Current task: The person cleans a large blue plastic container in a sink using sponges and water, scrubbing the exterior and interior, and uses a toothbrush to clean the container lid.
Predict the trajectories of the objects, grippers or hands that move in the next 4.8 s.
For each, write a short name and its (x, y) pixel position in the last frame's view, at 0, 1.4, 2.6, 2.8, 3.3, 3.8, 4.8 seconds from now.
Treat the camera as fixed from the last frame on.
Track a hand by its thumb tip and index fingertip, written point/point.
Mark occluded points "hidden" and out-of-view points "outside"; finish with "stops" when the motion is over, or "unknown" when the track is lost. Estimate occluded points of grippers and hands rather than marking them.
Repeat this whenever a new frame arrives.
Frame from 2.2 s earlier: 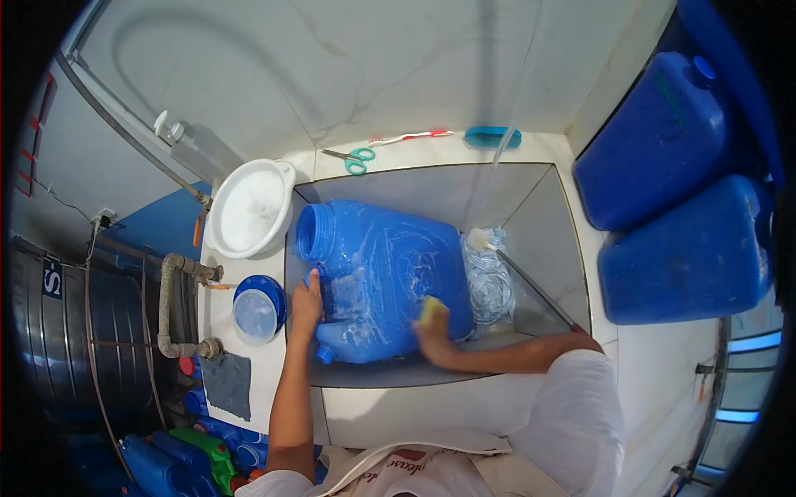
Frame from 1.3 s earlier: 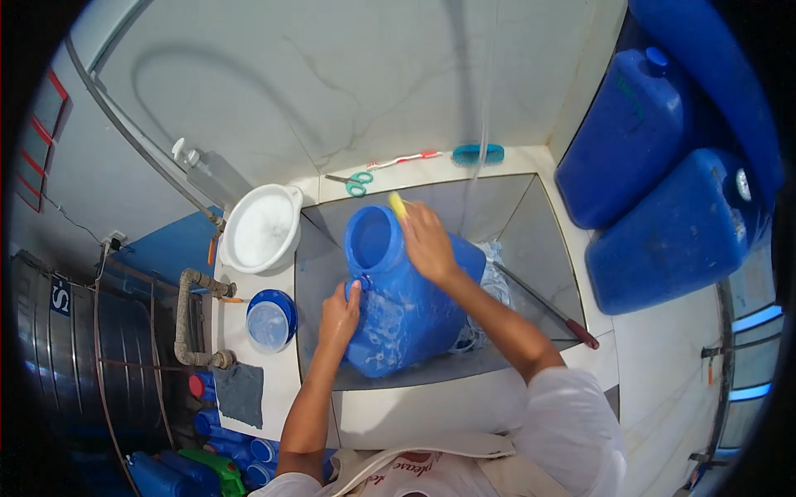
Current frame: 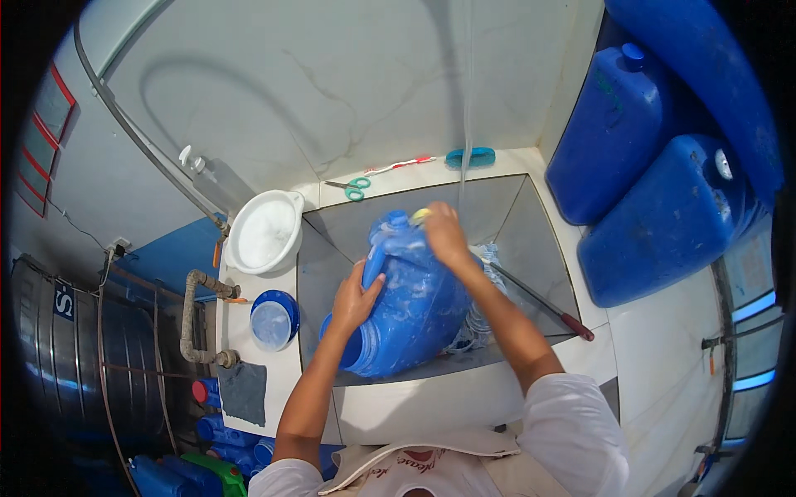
large blue plastic water container: (404, 298) (401, 301) (387, 309) stops
yellow sponge: (422, 216) (460, 249) (350, 276) stops
teal scrub brush: (470, 158) (470, 158) (470, 158) (461, 164) (439, 266) (462, 280) (392, 271)
left hand: (382, 276)/(367, 257) (327, 276)/(327, 282) (328, 288)/(326, 292) (331, 290)/(326, 293) (331, 291)/(329, 294) (329, 286)/(326, 293) (327, 286)/(325, 294)
right hand: (422, 218)/(426, 216) (430, 266)/(432, 263) (429, 196)/(436, 177) (464, 176)/(467, 157) (434, 274)/(448, 263) (447, 283)/(460, 276) (393, 280)/(410, 270)

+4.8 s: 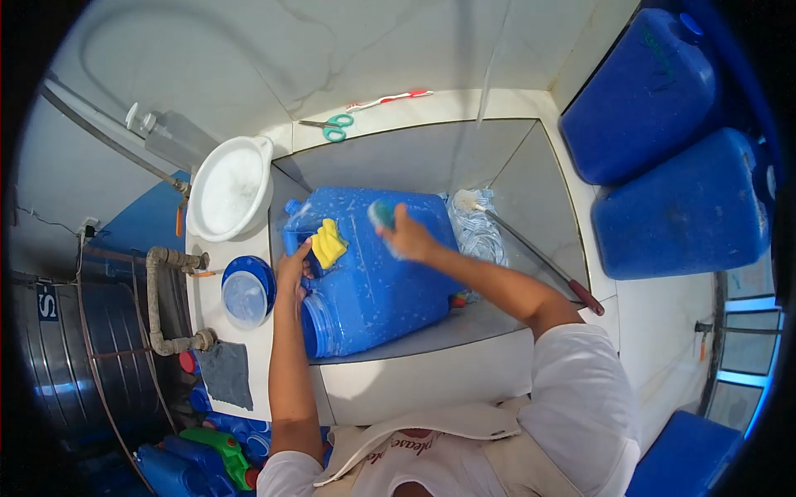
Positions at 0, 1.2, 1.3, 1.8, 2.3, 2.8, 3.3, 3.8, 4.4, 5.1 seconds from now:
large blue plastic water container: (374, 267) (366, 267) (374, 267) (389, 255) (399, 251) (394, 257) (428, 235) (448, 245) (431, 345) (423, 359)
yellow sponge: (328, 244) (313, 259) (318, 256) (342, 248) (386, 226) (405, 166) (489, 236) (523, 191) hidden hidden
teal scrub brush: (387, 222) (389, 263) (369, 201) (392, 110) stops
left hand: (310, 239)/(308, 249) (307, 247)/(306, 256) (309, 245)/(309, 253) (343, 218)/(342, 222) (372, 197)/(353, 190) (371, 197)/(371, 201) (421, 228)/(405, 208) (446, 238)/(435, 220) (444, 412)/(443, 411) (428, 412)/(425, 412)
right hand: (386, 231)/(405, 217) (388, 266)/(400, 240) (378, 217)/(380, 190) (360, 233)/(348, 218) (399, 223)/(396, 217) (428, 172)/(430, 160) (479, 233)/(474, 229) (529, 187)/(524, 176) (480, 321)/(477, 313) (444, 283)/(445, 272)

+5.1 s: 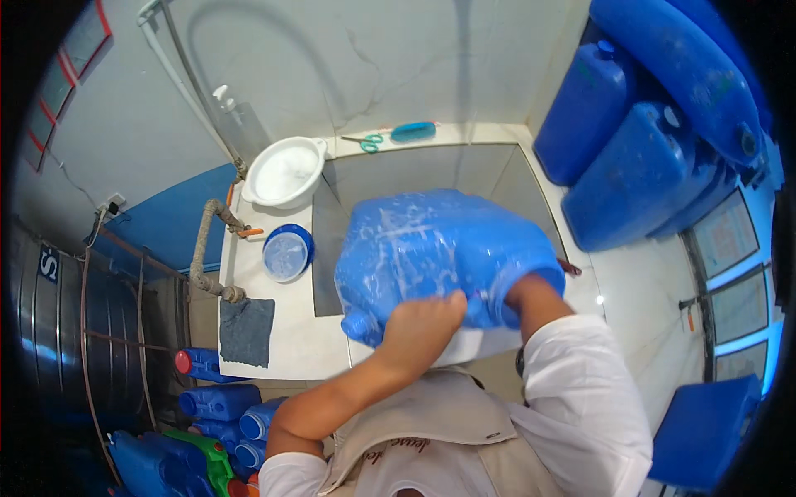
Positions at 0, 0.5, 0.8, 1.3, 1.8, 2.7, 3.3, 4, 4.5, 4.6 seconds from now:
large blue plastic water container: (442, 258) (419, 255) (423, 243) (418, 242) (423, 241) (394, 248) (422, 218) (432, 212) (447, 197) (444, 196)
yellow sponge: hidden hidden hidden hidden hidden (392, 181) (289, 166) stops
left hand: (447, 312)/(444, 311) (429, 278)/(429, 275) (432, 295)/(431, 296) (434, 311)/(430, 314) (430, 309)/(430, 314) (394, 246)/(387, 239) (418, 206)/(402, 202) (436, 196)/(417, 191) (461, 168)/(453, 157) (462, 164)/(455, 153)
right hand: (447, 259)/(446, 252) (469, 280)/(466, 280) (459, 225)/(439, 223) (437, 240)/(423, 236) (430, 239)/(418, 235) (406, 183)/(397, 181) (456, 125)/(450, 132) (458, 119)/(451, 123) stops

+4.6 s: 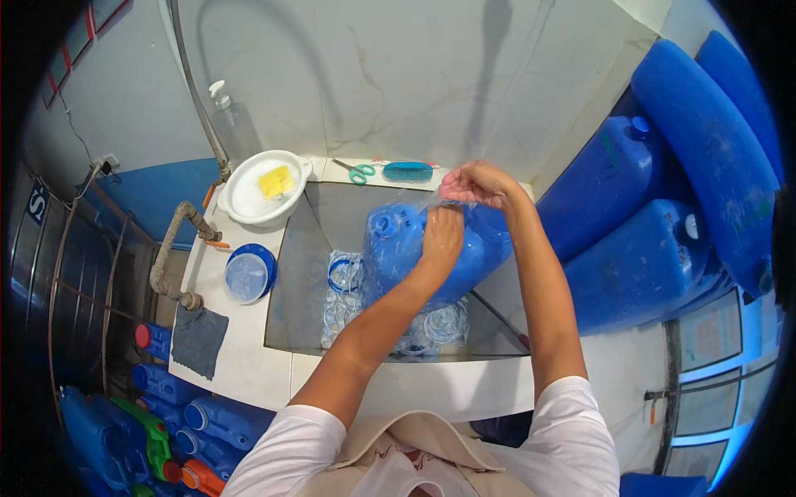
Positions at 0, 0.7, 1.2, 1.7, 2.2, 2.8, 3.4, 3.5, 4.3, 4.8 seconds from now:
large blue plastic water container: (433, 252) (441, 251) (443, 252) (420, 262) (425, 258) (420, 257) (386, 216) (395, 204) (357, 192) (377, 211)
left hand: (461, 224)/(457, 209) (480, 222)/(481, 204) (467, 212)/(466, 205) (425, 242)/(405, 244) (429, 231)/(414, 235) (450, 219)/(437, 225) (292, 259)/(306, 267) (292, 256)/(317, 260) (191, 267)/(224, 260) (194, 189)/(227, 178)
right hand: (465, 176)/(455, 176) (465, 180)/(453, 180) (469, 177)/(463, 182) (454, 150)/(449, 151) (467, 174)/(458, 178) (449, 233)/(449, 205) (452, 150)/(461, 110) (477, 124)/(490, 96) (475, 105)/(490, 111) (486, 205)/(477, 200)

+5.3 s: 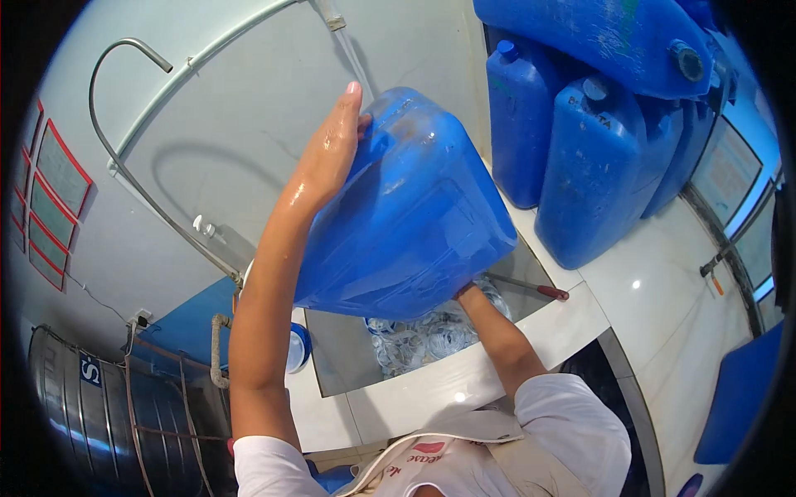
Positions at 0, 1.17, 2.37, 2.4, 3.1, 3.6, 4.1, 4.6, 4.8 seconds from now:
large blue plastic water container: (398, 211) (425, 271) (385, 325) (384, 326) (384, 325) (384, 324) (381, 326) (383, 324) (391, 320)
teal scrub brush: (376, 208) (376, 208) (439, 323) (434, 313) (459, 317) (431, 304) (417, 323) (422, 318) (408, 299)
left hand: (347, 91)/(348, 100) (410, 232)/(397, 219) (340, 344)/(338, 343) (340, 345)/(338, 344) (339, 347)/(338, 345) (341, 346)/(339, 342) (336, 347)/(335, 343) (338, 342)/(335, 345) (343, 337)/(341, 341)
right hand: (454, 244)/(446, 240) (404, 193)/(399, 197) (431, 321)/(441, 301) (428, 314)/(439, 298) (448, 317)/(462, 306) (432, 312)/(444, 299) (417, 325)/(428, 311) (415, 327)/(425, 312) (408, 313)/(420, 302)

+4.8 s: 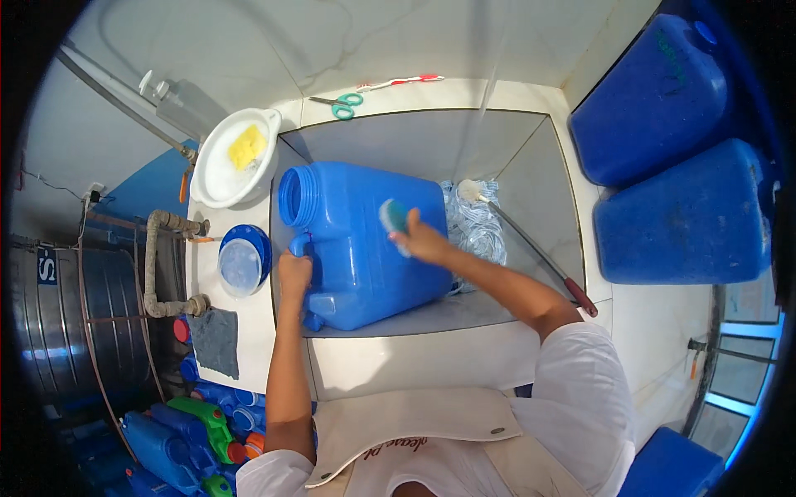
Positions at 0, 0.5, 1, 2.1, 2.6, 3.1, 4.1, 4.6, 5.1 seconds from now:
large blue plastic water container: (367, 242) (358, 245) (359, 244) (346, 251) (356, 245) (359, 243) (363, 241) (350, 232) (334, 246)
teal scrub brush: (396, 221) (393, 260) (362, 217) (383, 226) (411, 246) (372, 191) (446, 225) (477, 177) hidden
left hand: (303, 256)/(300, 257) (297, 261)/(295, 262) (298, 264)/(295, 259) (294, 273)/(290, 267) (298, 269)/(293, 262) (298, 267)/(294, 260) (306, 263)/(304, 250) (270, 331)/(262, 299) (252, 374)/(237, 359)
right hand: (392, 243)/(408, 228) (385, 268)/(401, 247) (364, 245)/(376, 222) (385, 224)/(405, 213) (413, 251)/(424, 233) (370, 217)/(384, 200) (448, 205)/(441, 217) (448, 164)/(435, 174) (425, 170)/(414, 180)

